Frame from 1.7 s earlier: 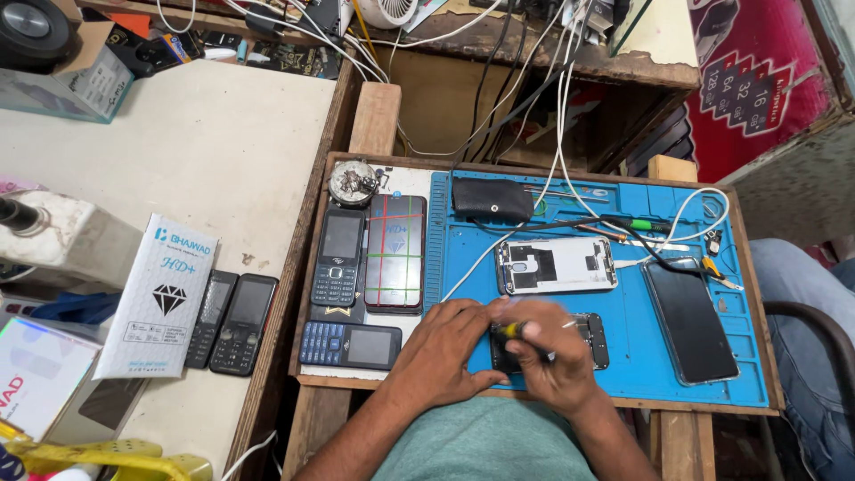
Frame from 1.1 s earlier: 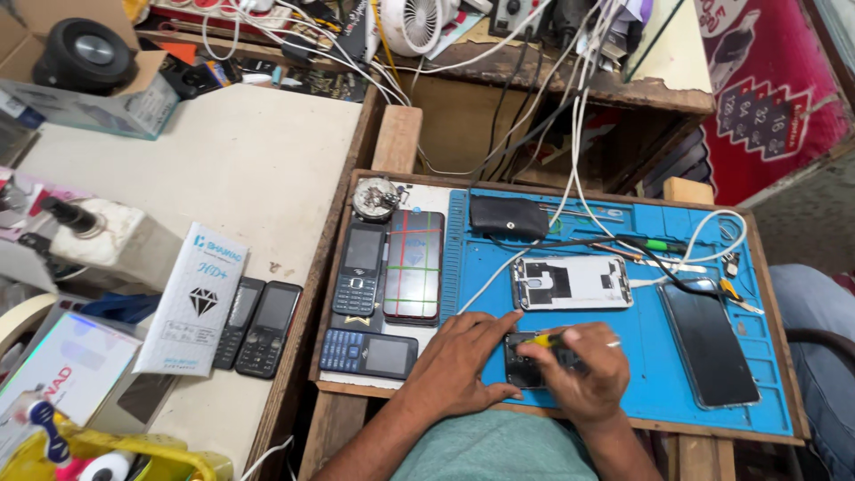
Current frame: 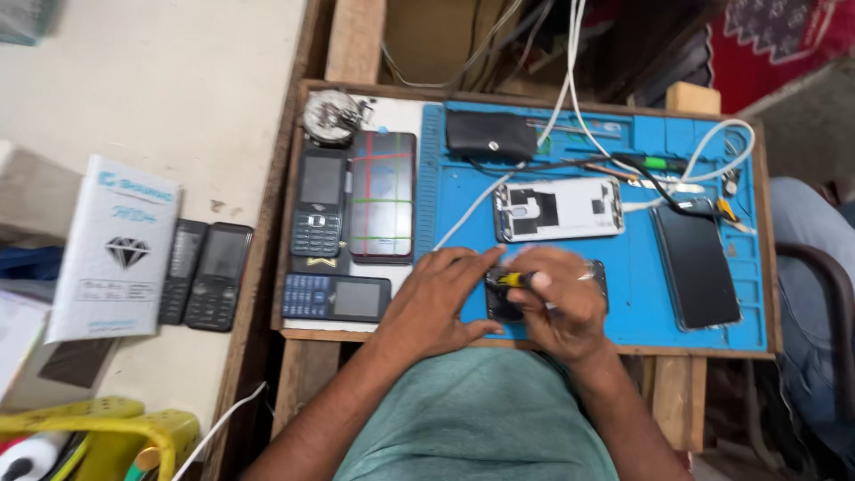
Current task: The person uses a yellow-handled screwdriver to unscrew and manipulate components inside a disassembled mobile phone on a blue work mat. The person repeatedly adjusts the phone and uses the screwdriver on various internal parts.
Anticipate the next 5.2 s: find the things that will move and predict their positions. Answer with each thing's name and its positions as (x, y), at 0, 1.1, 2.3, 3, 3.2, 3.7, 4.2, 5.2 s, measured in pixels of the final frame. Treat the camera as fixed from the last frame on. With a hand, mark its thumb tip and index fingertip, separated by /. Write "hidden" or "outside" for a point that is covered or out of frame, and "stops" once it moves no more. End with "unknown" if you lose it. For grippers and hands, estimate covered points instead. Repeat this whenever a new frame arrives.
yellow and black screwdriver: (512, 279) (761, 289) (684, 279) (636, 274) (694, 277) (699, 291) (672, 299) (638, 298)
left hand: (498, 336)/(499, 247) (500, 344)/(505, 270) (496, 339)/(484, 267) (485, 300)/(494, 276) (482, 309)/(499, 282) (469, 324)/(506, 288) (479, 314)/(500, 271) (501, 355)/(510, 275)
right hand: (505, 290)/(545, 271) (747, 283)/(827, 301) (669, 274)/(710, 250) (623, 279)/(655, 243) (673, 275)/(745, 254) (682, 290)/(768, 284) (658, 294)/(737, 297) (618, 305)/(678, 304)

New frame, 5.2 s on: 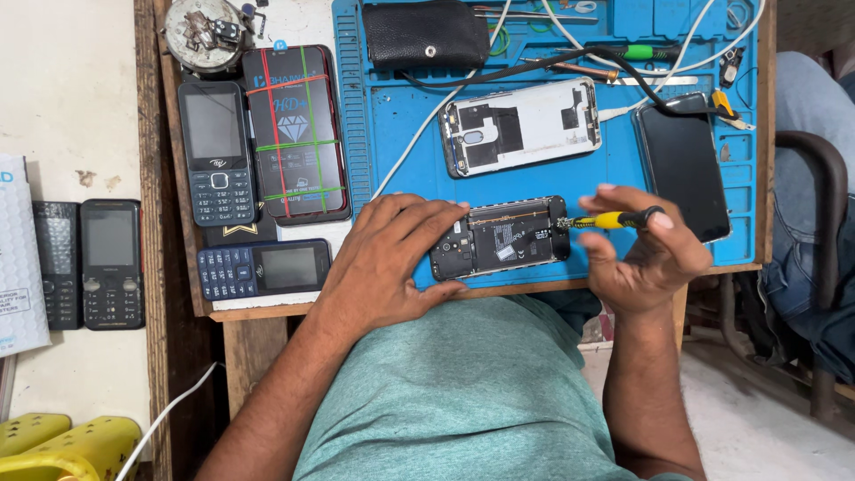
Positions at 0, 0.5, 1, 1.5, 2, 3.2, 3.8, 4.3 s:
yellow and black screwdriver: (609, 220) (615, 225) (612, 225) (607, 206) (607, 208) (561, 200) (517, 218) (511, 216)
opened black phone with exposed internals: (500, 238) (500, 238) (502, 240) (493, 233) (495, 233) (490, 224) (489, 226) (484, 228)
left hand: (462, 296)/(463, 207) (460, 289)/(467, 204) (462, 293)/(472, 206) (455, 277)/(463, 204) (465, 288)/(464, 203) (466, 291)/(457, 209) (462, 270)/(452, 186) (466, 273)/(459, 182)
right hand: (588, 230)/(655, 224) (591, 226)/(666, 231) (583, 224)/(656, 226) (572, 205)/(650, 209) (578, 203)/(657, 206) (530, 202)/(629, 175) (498, 234)/(575, 193) (491, 227)/(566, 186)

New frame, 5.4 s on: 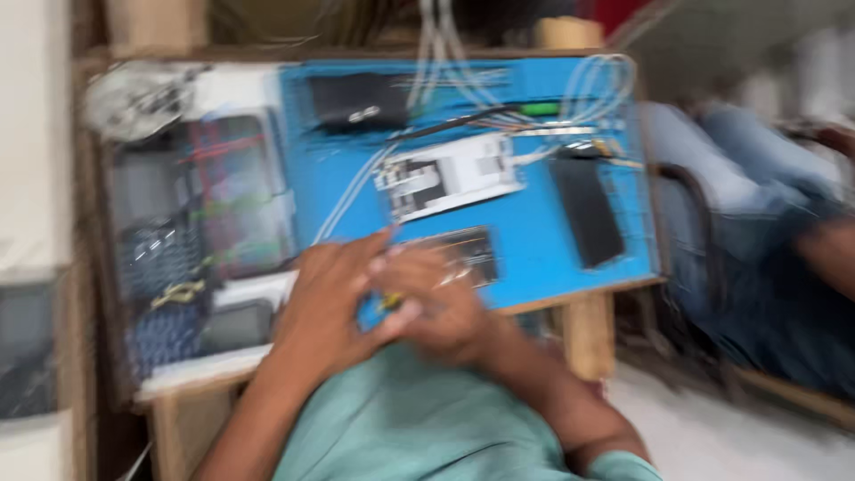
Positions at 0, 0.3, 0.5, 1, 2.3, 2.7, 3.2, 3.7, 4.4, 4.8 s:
yellow and black screwdriver: (391, 301) hidden hidden hidden (380, 292) (401, 275) (400, 270) (515, 219) (527, 242) (526, 243)
opened black phone with exposed internals: (448, 261) (420, 258) (423, 251) (415, 254) (449, 260) (425, 261) (429, 258) (418, 266) (421, 273) (422, 273)
left hand: (402, 323)/(380, 237) (355, 299)/(350, 234) (351, 265)/(355, 231) (350, 260)/(357, 237) (391, 310)/(389, 240) (401, 305)/(394, 230) (404, 306)/(393, 213) (391, 303)/(389, 217) (401, 322)/(396, 245) (403, 320)/(396, 247)
right hand: (388, 309)/(390, 300) (356, 311)/(393, 273) (375, 309)/(378, 286) (382, 301)/(377, 282) (376, 309)/(398, 282) (388, 288)/(413, 266) (395, 278)/(421, 253) (504, 223)/(557, 210) (521, 243)/(571, 232) (518, 246)/(566, 235)

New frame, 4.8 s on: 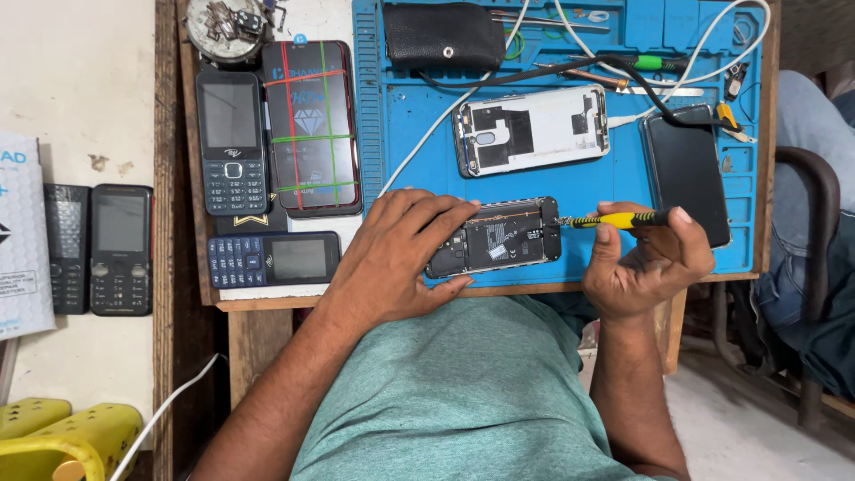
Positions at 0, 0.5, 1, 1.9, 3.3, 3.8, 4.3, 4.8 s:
yellow and black screwdriver: (617, 219) (588, 220) (581, 200) (579, 199) (582, 227) (579, 218) (573, 203) (586, 191)
opened black phone with exposed internals: (494, 238) (495, 236) (490, 230) (503, 221) (509, 232) (499, 229) (492, 221) (493, 220)
left hand: (466, 284)/(471, 206) (464, 282)/(471, 204) (461, 270)/(468, 191) (517, 241)/(546, 157) (517, 242)/(525, 199) (537, 241)/(544, 193) (525, 225)/(529, 190) (526, 225)/(530, 200)
right hand: (606, 222)/(670, 216) (582, 228)/(636, 219) (572, 211)/(616, 190) (567, 201)/(630, 188) (588, 230)/(641, 222) (572, 226)/(623, 215) (556, 206)/(608, 191) (572, 198)/(632, 184)

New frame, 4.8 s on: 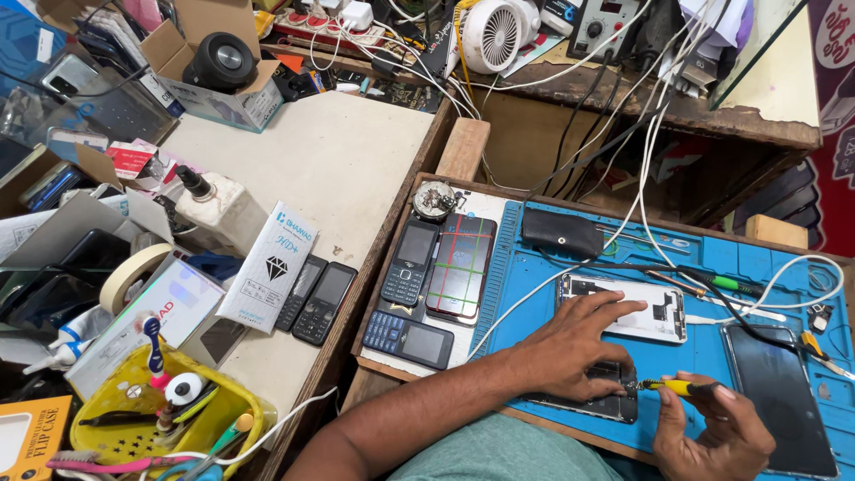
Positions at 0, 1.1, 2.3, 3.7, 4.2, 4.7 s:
yellow and black screwdriver: (677, 386) (704, 411) (683, 411) (690, 395) (690, 408) (695, 412)
left hand: (614, 400)/(621, 377) (607, 417)/(625, 388) (599, 390)/(613, 380) (589, 327)/(589, 321) (588, 328)/(592, 317) (608, 373)/(617, 360)
right hand: (664, 390)/(724, 390) (686, 410)/(761, 426) (669, 413)/(732, 426) (681, 397)/(749, 407) (679, 409)/(749, 425) (684, 410)/(750, 419)

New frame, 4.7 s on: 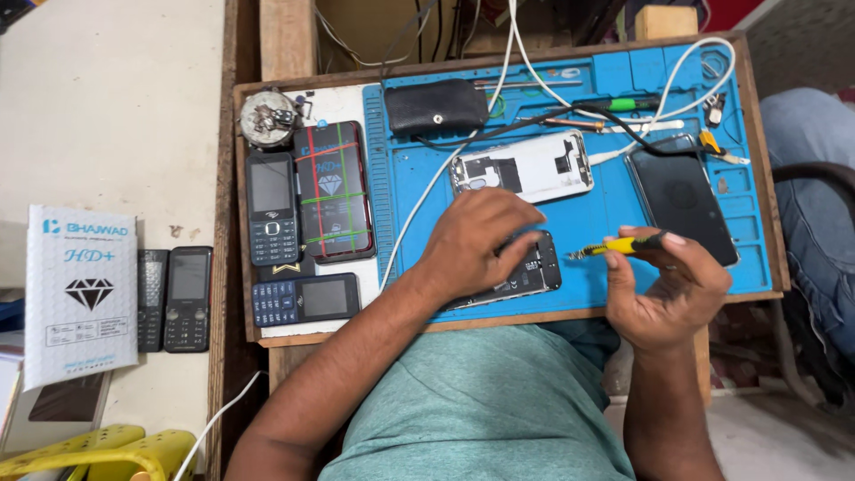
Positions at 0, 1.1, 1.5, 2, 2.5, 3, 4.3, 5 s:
yellow and black screwdriver: (620, 246) (586, 255) (593, 245) (592, 241) (609, 237) (597, 242) (609, 242) (617, 242)
left hand: (532, 237)/(537, 221) (538, 270)/(549, 246) (539, 267)/(549, 240) (541, 265)/(552, 236) (546, 265)/(552, 238) (546, 264)/(551, 238) (548, 270)/(553, 247) (552, 260)/(548, 245)
right hand: (609, 246)/(671, 236) (588, 265)/(621, 244) (593, 255)/(632, 231) (598, 236)/(640, 218) (593, 249)/(651, 223) (581, 255)/(637, 233) (605, 244)/(654, 228) (614, 237)/(665, 235)

